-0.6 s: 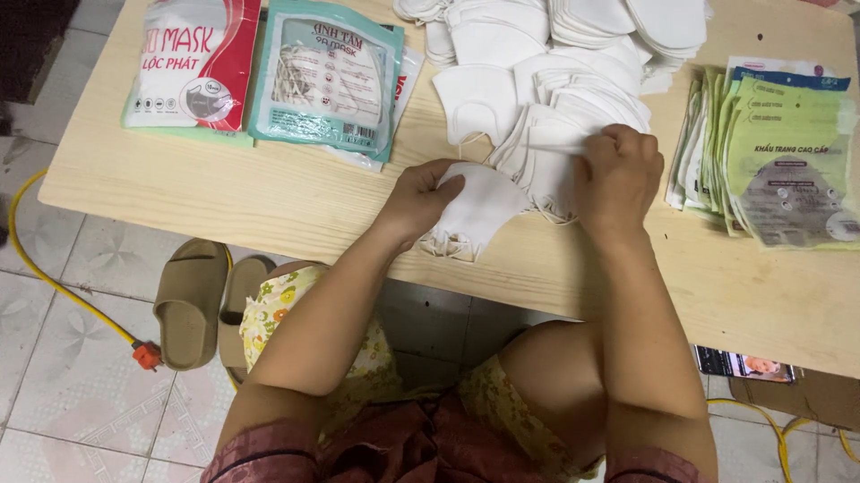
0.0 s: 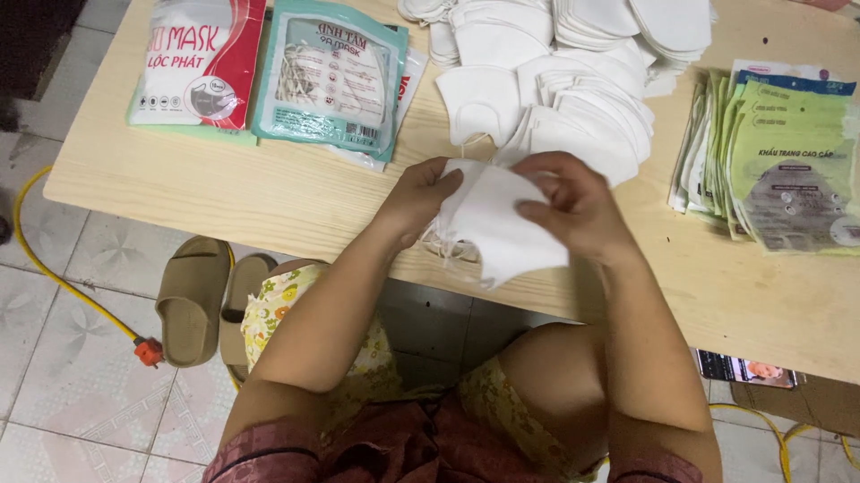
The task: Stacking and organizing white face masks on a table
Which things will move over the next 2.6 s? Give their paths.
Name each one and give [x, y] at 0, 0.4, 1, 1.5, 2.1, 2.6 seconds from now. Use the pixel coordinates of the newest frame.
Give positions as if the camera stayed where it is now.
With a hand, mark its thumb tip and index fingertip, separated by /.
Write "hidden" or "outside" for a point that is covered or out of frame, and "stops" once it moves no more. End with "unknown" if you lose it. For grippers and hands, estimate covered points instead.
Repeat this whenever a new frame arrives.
stack of white face masks: [454, 221] [460, 230] [478, 224] [478, 221] [476, 220] [469, 232]
white face mask: [504, 224] [488, 218] [490, 214] [488, 212] [487, 210] hidden
white face mask: [578, 142] [578, 142] [556, 147] [554, 169] [571, 189] [495, 210]
left hand: [461, 172]/[471, 166] [469, 169]/[483, 175] [474, 186]/[482, 176] [468, 183]/[477, 171] [467, 185]/[475, 173] [467, 169]/[476, 168]
right hand: [518, 211]/[520, 164] [495, 208]/[507, 156] [539, 166]/[552, 136] [573, 165]/[574, 153] [601, 136]/[592, 153] [510, 199]/[512, 168]

